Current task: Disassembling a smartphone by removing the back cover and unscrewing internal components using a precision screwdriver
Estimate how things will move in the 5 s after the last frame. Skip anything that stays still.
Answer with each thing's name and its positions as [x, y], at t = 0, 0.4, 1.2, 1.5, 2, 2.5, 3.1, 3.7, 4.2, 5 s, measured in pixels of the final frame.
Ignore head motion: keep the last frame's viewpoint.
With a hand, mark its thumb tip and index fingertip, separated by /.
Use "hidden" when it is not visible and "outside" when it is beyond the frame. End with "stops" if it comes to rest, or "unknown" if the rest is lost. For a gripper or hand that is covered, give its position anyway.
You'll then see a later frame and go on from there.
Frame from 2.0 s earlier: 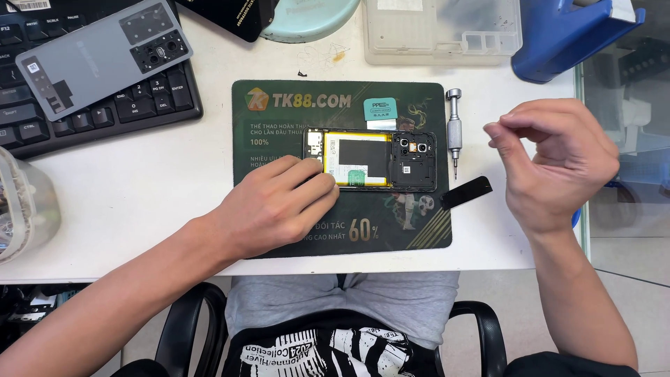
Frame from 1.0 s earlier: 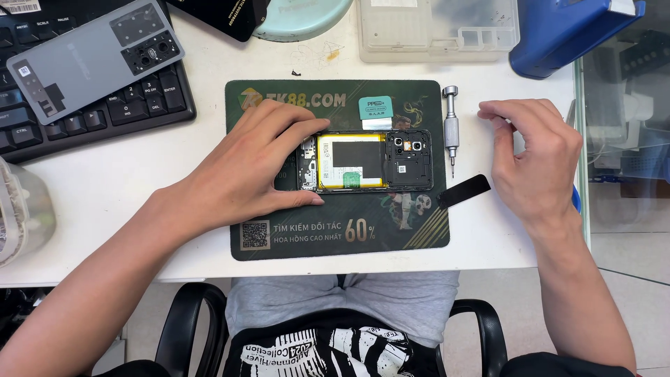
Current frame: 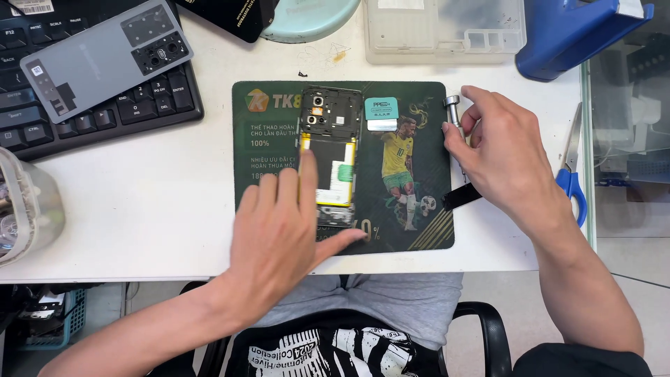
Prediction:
opened smartphone with exposed battery: [329, 157] [359, 166] [359, 168] [360, 169] [359, 169] [347, 190] [389, 195] [394, 196] [399, 193] [396, 190]
silver precision screwdriver: [457, 134] [485, 115] [452, 128] [427, 141] [392, 160] [444, 109] [395, 150] [383, 163] [400, 143] [391, 141]
left hand: [367, 234]/[304, 157] [369, 195]/[344, 122] [331, 136]/[383, 80] [327, 139]/[390, 59] [325, 144]/[387, 60] [314, 208]/[346, 114] [367, 221]/[340, 144] [377, 223]/[336, 158] [382, 222]/[341, 161] [380, 217]/[338, 161]
right hand: [450, 128]/[458, 96] [486, 100]/[485, 104] [450, 113]/[449, 121] [425, 125]/[424, 134] [385, 146]/[391, 158] [437, 103]/[434, 95] [386, 150]/[373, 147] [395, 152]/[394, 153] [394, 157]/[385, 152] [369, 150]/[372, 146]

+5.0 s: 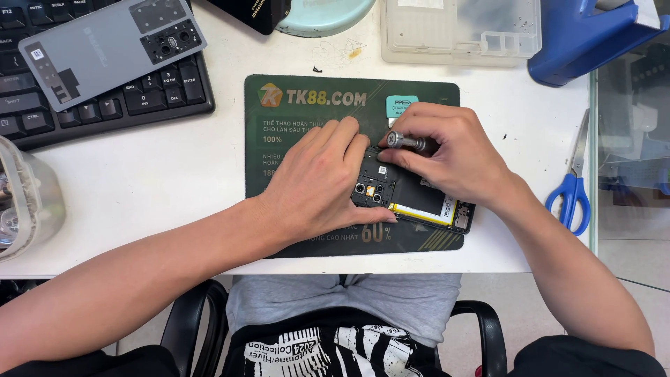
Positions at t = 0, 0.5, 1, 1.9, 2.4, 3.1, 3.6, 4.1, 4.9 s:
opened smartphone with exposed battery: [410, 192] [410, 192] [412, 192] [415, 189] [420, 195] [420, 195] [422, 190] stops
silver precision screwdriver: [408, 142] [414, 140] [429, 123] [452, 115] [436, 139] [560, 76] [475, 112] [440, 122] [416, 146]
left hand: [391, 218]/[353, 161] [392, 218]/[353, 162] [391, 219]/[354, 162] [403, 218]/[376, 126] [402, 158]/[406, 137] [312, 85]/[317, 75] [376, 221]/[379, 139] [383, 232]/[375, 148] [384, 230]/[369, 145]
right hand: [385, 151]/[388, 147] [403, 138]/[398, 142] [406, 123]/[406, 134] [424, 120]/[427, 132] [408, 150]/[396, 161] [636, 27]/[532, 36] [433, 127]/[477, 70] [413, 136]/[446, 79] [411, 153]/[401, 148]

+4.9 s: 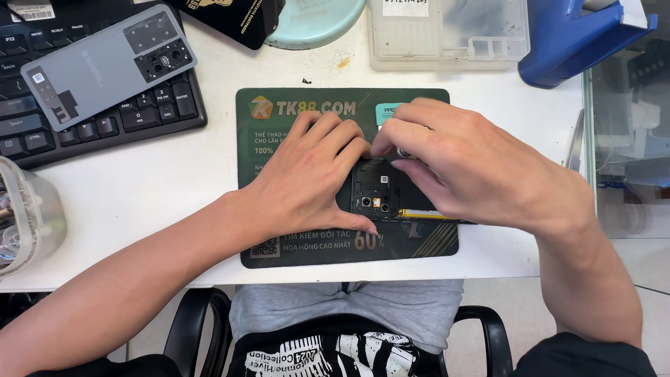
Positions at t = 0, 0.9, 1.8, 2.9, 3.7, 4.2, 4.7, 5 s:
silver precision screwdriver: [403, 152] [402, 148] [420, 137] [407, 149] [410, 146] [464, 121] [480, 111] [458, 118]
left hand: [378, 235]/[360, 152] [373, 236]/[356, 155] [362, 162]/[364, 150] [354, 138]/[345, 145] [374, 157]/[364, 159] [365, 149]/[367, 159] [362, 145]/[361, 149] [342, 144]/[339, 148]
right hand: [399, 159]/[388, 154] [381, 159]/[370, 118] [399, 153]/[393, 96] [385, 160]/[381, 117] [404, 157]/[386, 121] [439, 128]/[452, 82] [451, 115]/[477, 63] [435, 125]/[452, 77]

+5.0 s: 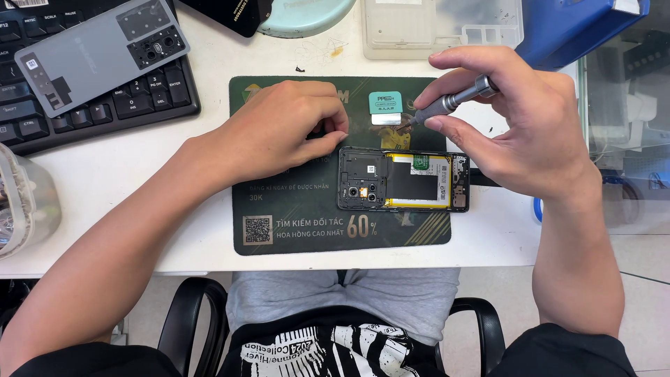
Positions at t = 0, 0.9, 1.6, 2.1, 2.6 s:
silver precision screwdriver: [448, 104] hidden hidden [544, 58] [455, 158]
left hand: [335, 133]/[332, 137] [351, 124]/[334, 124] unknown

